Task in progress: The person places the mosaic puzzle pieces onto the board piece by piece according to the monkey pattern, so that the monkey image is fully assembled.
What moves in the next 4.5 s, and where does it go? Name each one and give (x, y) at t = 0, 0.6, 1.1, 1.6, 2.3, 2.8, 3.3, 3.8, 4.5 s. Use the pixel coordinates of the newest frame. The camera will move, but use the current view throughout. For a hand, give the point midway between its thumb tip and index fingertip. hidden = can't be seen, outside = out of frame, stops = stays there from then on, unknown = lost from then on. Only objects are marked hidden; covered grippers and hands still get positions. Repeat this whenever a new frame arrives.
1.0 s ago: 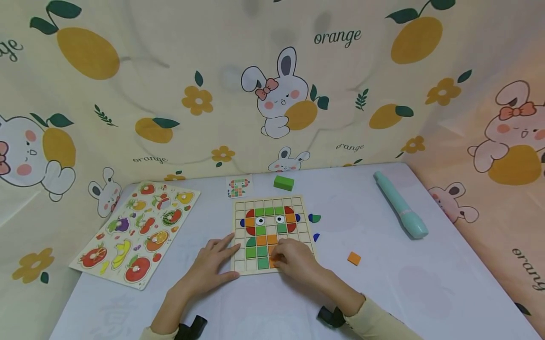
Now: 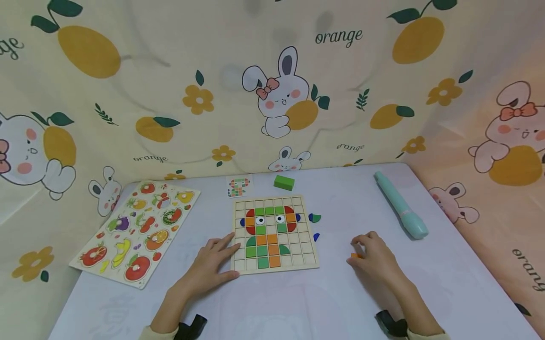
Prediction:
orange square tile: (355, 257) (355, 258) (355, 258) (320, 251) (250, 258) (250, 261) stops
right hand: (354, 253) (360, 259) (360, 259) (324, 250) (254, 256) (253, 260) (252, 262) (254, 263) (322, 212)

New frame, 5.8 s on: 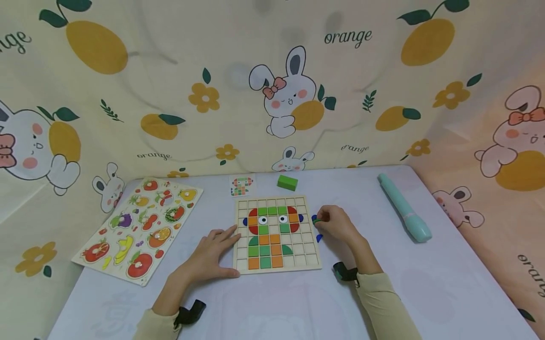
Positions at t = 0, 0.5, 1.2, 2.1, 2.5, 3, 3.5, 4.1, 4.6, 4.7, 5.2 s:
green quarter-circle tile: (317, 221) (268, 235) (242, 259) (243, 262) stops
blue semicircle tile: (319, 237) (319, 237) (319, 237) (319, 237) (319, 237) (320, 237) (320, 237) (321, 236) (286, 232) (272, 237) (240, 248)
right hand: (322, 222) (271, 235) (244, 262) (246, 266) (247, 266) (309, 232) (323, 238) (324, 237) (288, 234) (274, 239) (243, 250)

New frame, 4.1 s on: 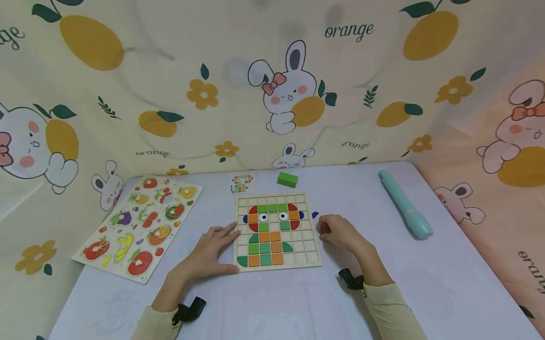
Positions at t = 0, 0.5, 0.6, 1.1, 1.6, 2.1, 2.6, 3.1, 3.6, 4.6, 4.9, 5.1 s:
blue semicircle tile: (321, 233) (286, 230) (272, 235) (240, 246) stops
blue semicircle tile: (315, 214) (315, 214) (315, 214) (315, 214) (315, 214) (315, 214) (315, 214) (315, 215) (317, 216) (262, 228) (244, 233) (243, 235)
right hand: (324, 235) (289, 231) (274, 237) (243, 247) (244, 247) (246, 251) (268, 231) (321, 215) (321, 217) (267, 226) (247, 235) (246, 237)

